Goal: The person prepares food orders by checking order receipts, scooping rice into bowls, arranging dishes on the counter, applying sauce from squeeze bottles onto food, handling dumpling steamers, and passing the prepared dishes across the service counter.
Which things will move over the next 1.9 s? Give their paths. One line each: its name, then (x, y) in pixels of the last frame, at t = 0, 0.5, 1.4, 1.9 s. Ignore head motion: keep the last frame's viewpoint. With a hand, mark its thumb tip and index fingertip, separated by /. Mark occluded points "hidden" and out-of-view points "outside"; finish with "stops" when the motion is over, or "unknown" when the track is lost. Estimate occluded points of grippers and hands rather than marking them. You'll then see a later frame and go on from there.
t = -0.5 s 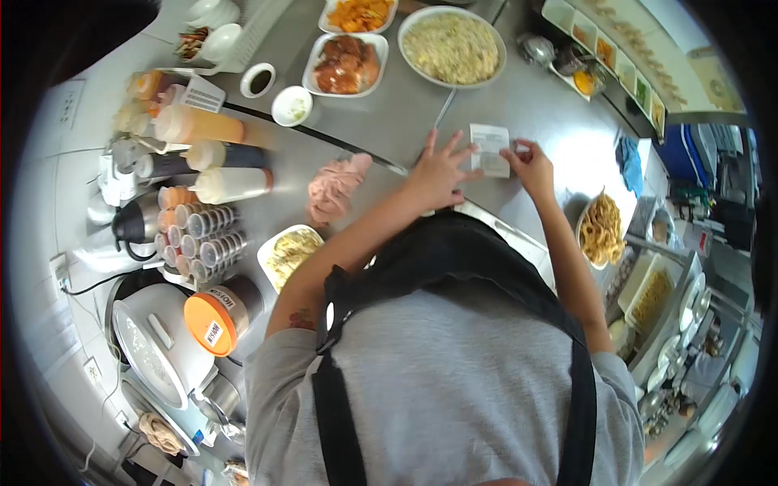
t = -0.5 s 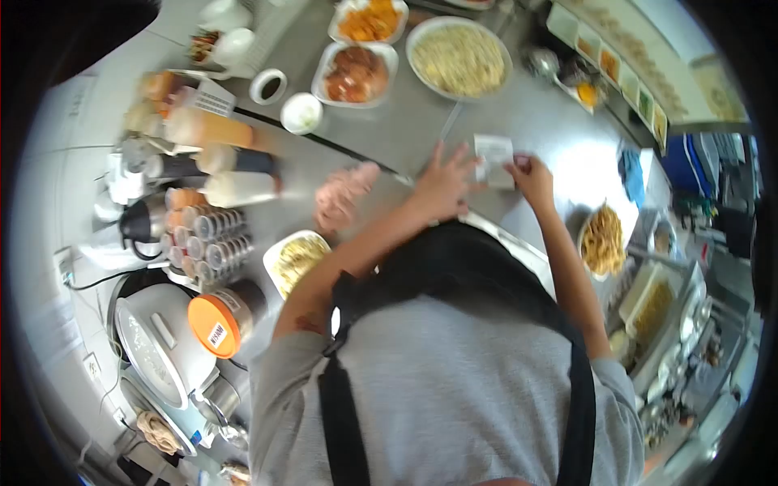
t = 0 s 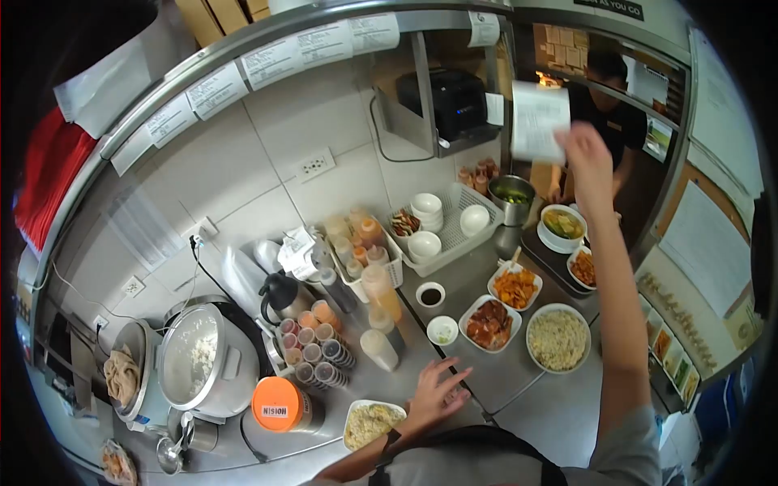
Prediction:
white paper order receipt: (540, 122) (457, 23) hidden hidden
left hand: (462, 396)/(470, 370) (424, 372)/(424, 351) (409, 410)/(409, 398) (461, 442)/(458, 439)
right hand: (561, 140)/(564, 138) (461, 18)/(462, 12) (448, 50)/(450, 48) (668, 293)/(668, 292)

